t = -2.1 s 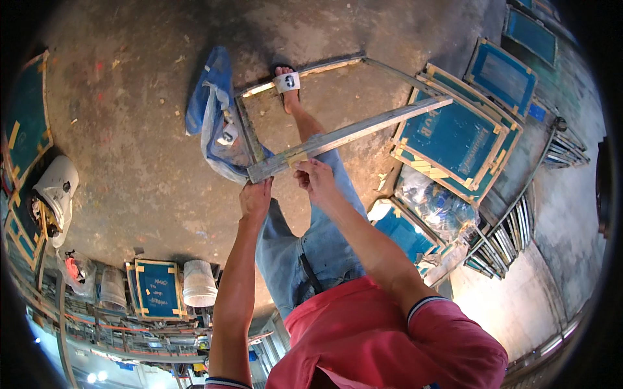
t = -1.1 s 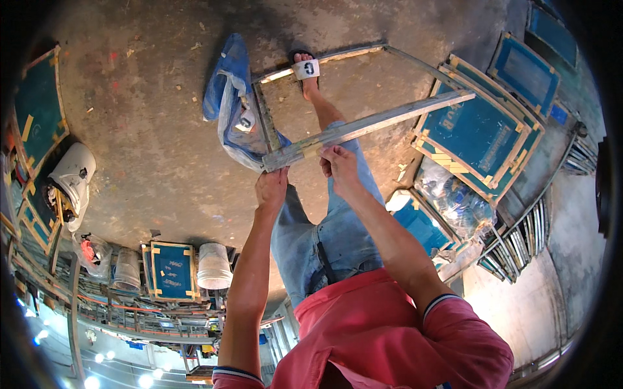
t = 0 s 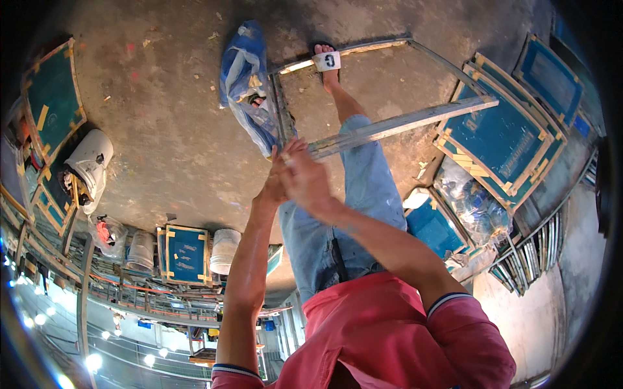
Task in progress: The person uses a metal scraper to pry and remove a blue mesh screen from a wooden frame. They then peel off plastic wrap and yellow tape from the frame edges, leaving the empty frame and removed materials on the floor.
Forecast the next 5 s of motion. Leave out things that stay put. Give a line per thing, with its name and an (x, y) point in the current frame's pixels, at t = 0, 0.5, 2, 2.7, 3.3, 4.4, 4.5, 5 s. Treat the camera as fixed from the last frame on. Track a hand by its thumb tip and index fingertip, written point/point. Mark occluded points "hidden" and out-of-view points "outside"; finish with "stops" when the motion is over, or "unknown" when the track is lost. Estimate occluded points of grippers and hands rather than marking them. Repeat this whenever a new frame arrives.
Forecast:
wooden screen frame: (378, 100) (376, 99) (363, 99) (364, 101) (356, 99) (359, 94) (359, 90) (346, 37)
blue mesh screen with yellow tape: (247, 83) (247, 82) (248, 85) (252, 87) (245, 88) (245, 87) (245, 86) (244, 67)
left hand: (303, 166)/(304, 143) (299, 156)/(295, 154) (281, 150)/(288, 156) (285, 151)/(288, 153) (294, 179)/(282, 166) (272, 160)/(263, 153) (290, 151)/(274, 145) (248, 76)/(243, 74)
right hand: (291, 162)/(298, 159) (337, 125)/(345, 127) (309, 154)/(309, 158) (346, 125)/(346, 131) (276, 165)/(283, 163) (326, 149)/(310, 126) (326, 137)/(313, 115) (290, 43)/(286, 18)

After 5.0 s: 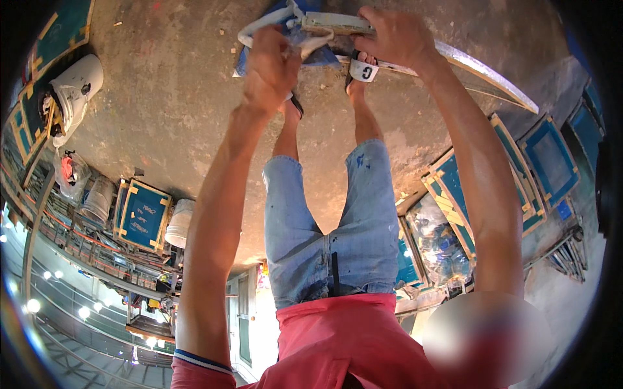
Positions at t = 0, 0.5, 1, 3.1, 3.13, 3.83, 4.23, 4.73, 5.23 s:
wooden screen frame: (414, 60) (417, 44) (405, 16) (395, 2) (394, 2) (397, 11) (407, 47) (413, 137) (425, 245)
blue mesh screen with yellow tape: (282, 41) (267, 43) (288, 39) (288, 43) (291, 48) (207, 111) (225, 77) (208, 111) (215, 103)
left hand: (297, 53)/(292, 47) (343, 9)/(323, 19) outside/(338, 2) (336, 11)/(344, 21) (341, 29)/(346, 35) (185, 232)/(193, 229) (224, 192)/(228, 184) (151, 226)/(154, 210) (184, 259)/(207, 234)
right hand: (355, 38)/(362, 11) (361, 13)/outside outside outside outside outside (364, 27)/(373, 5) (343, 154)/(347, 141) (418, 265)/(425, 260)

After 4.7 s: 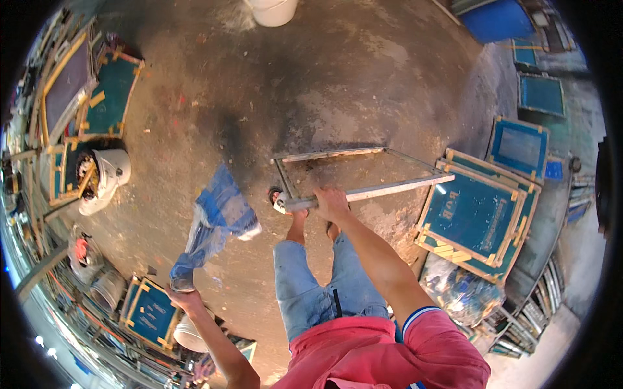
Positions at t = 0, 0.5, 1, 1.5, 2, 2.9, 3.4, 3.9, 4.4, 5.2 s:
wooden screen frame: (360, 175) (407, 248) (443, 359) (425, 386) (470, 342) outside hidden hidden hidden hidden
blue mesh screen with yellow tape: (214, 222) (220, 202) (337, 191) (392, 268) (392, 268) hidden hidden hidden hidden hidden
left hand: (163, 282)/(167, 271) (194, 235)/(213, 229) (426, 294)/(408, 298) (441, 312)/(436, 297) (346, 236)/(337, 230) (243, 230)/(244, 235) (223, 134)/(225, 140) (130, 4)/(141, 9) unknown
right hand: (315, 206)/(315, 196) (419, 279)/(423, 272) (428, 381)/(428, 379) outside (453, 355)/(456, 354) (510, 78)/(508, 63) unknown

